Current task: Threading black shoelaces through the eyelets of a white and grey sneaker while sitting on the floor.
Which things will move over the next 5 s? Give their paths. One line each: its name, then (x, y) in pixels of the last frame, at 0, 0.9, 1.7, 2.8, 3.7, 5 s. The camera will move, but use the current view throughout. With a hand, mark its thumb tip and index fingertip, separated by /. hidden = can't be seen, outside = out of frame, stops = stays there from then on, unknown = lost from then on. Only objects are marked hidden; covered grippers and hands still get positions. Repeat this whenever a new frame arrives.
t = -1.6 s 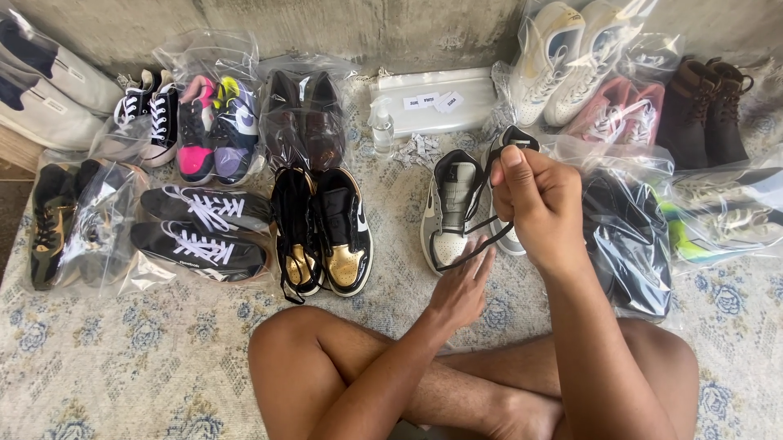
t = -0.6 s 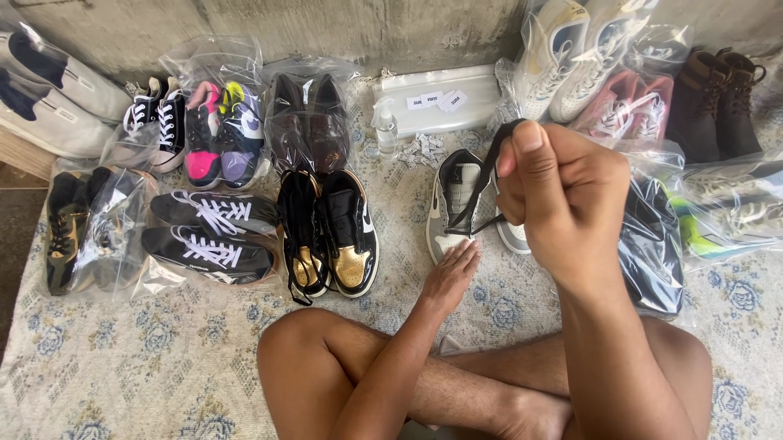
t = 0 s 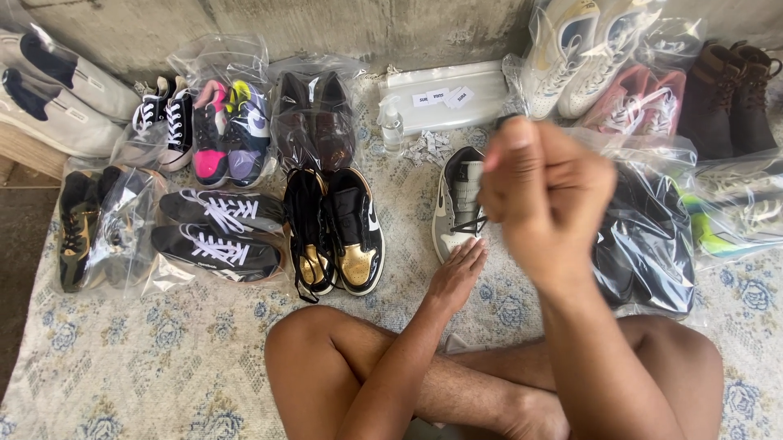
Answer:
black shoelace: (477, 218) (495, 135) (511, 224) outside outside (454, 264)
left hand: (455, 277)/(484, 251) (466, 275)/(484, 251) (480, 243)/(485, 236) unknown
right hand: (508, 134)/(484, 183) (559, 119)/(507, 162) (567, 186)/(533, 208) unknown

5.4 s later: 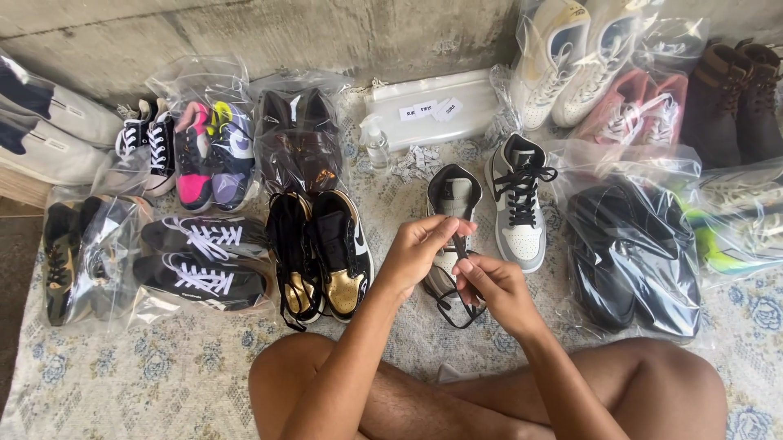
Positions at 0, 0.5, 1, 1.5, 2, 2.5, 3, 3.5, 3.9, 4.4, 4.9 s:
black shoelace: (460, 271) (461, 235) (469, 258) (470, 275) (471, 288) (480, 311) (478, 309) (497, 327) (497, 273) (468, 260) (466, 264)
left hand: (457, 219)/(470, 224) (422, 72)/(447, 79) (415, 128)/(428, 135) (410, 79)/(422, 96) (405, 152)/(413, 161) (451, 233)/(455, 235) (465, 247)/(458, 245) (495, 373)/(529, 295) (488, 302)/(495, 320) (478, 307)/(488, 331) (483, 315)/(492, 316)
right hand: (466, 258)/(458, 284) (477, 303)/(464, 320) (507, 358)/(493, 379) (524, 437)/outside (547, 434)/outside outside (521, 417)/(503, 433) (525, 343)/(506, 360) (524, 223)/(503, 240) (463, 195)/(449, 201) (468, 213)/(453, 217)

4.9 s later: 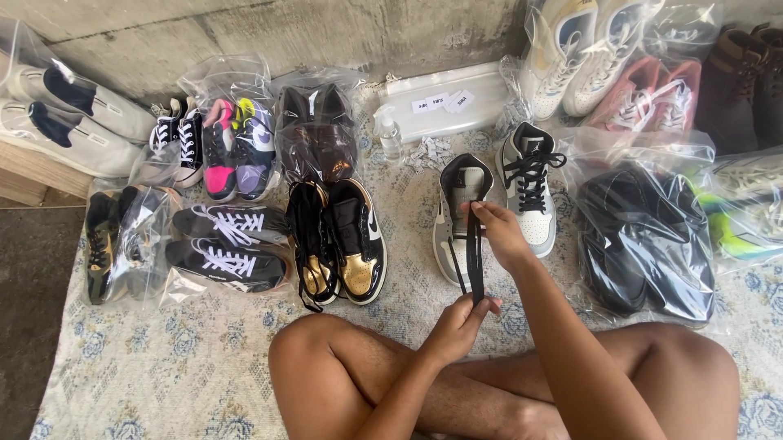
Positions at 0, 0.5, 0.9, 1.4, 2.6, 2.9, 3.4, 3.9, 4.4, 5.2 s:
black shoelace: (473, 254) (470, 244) (484, 269) (476, 251) (466, 250) (466, 250) (465, 245) (470, 240) (509, 261) (465, 257)
left hand: (488, 302)/(498, 305) (473, 290)/(479, 274) (427, 293)/(438, 300) (404, 246)/(405, 255) (442, 250)/(440, 252) (443, 251)/(440, 253) (446, 249)/(448, 255) (439, 227)/(448, 237) (444, 349)/(450, 356) (456, 252)/(456, 250)
right hand: (477, 206)/(462, 210) (470, 185)/(455, 194) (549, 216)/(534, 236) (532, 215)/(526, 222) (488, 254)/(489, 253) (489, 256)/(490, 256) (487, 253)/(485, 263) (524, 216)/(508, 239) (647, 279)/(603, 299) (479, 250)/(474, 254)

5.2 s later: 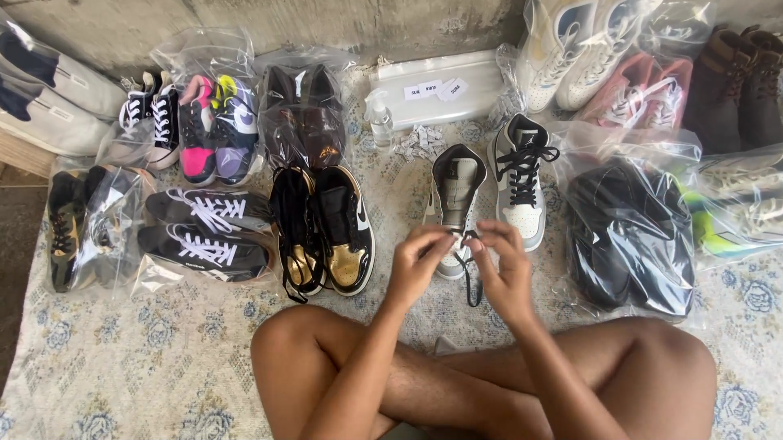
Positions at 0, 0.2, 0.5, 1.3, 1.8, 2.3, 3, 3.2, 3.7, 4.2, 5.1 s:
black shoelace: (462, 251) (455, 246) (456, 243) (461, 261) (452, 261) (446, 257) (460, 263) (460, 267) (457, 260) (461, 268) (463, 265)
left hand: (453, 246)/(452, 243) (463, 266)/(457, 268) (458, 267)/(457, 261) (448, 270)/(455, 247) (425, 247)/(440, 237) (413, 238)/(416, 229) (444, 256)/(454, 251) (445, 276)/(464, 253) (461, 280)/(462, 286) (462, 279)/(463, 285) (460, 290)/(461, 295)
right hand: (477, 243)/(471, 247) (470, 265)/(467, 268) (470, 265)/(460, 264) (465, 267)/(455, 270) (462, 283)/(456, 304) (486, 281)/(476, 305) (475, 272)/(465, 281) (476, 275)/(465, 284) (475, 291)/(467, 299) (482, 286)/(476, 296) (476, 291)/(470, 290)

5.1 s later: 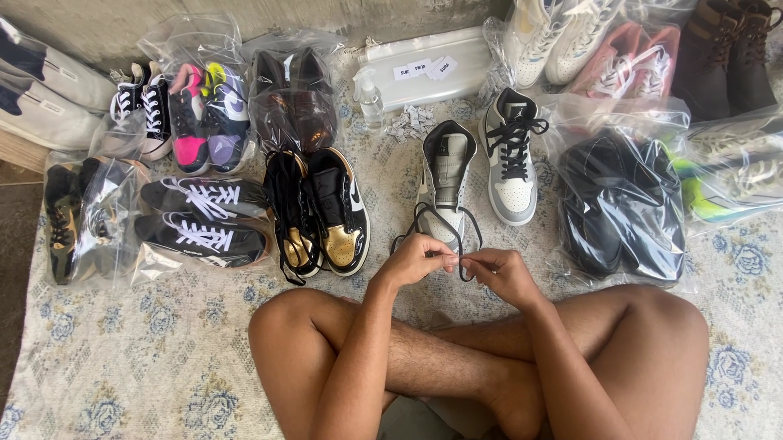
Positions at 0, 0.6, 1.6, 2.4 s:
black shoelace: (456, 238) (456, 238) (457, 236) (445, 223)
left hand: (453, 263)/(455, 267) (454, 253)/(456, 254) (459, 249)/(460, 254) (398, 209)/(407, 206)
right hand: (469, 264)/(464, 262) (473, 256)/(470, 255) (473, 250)/(469, 254) (500, 230)/(495, 236)

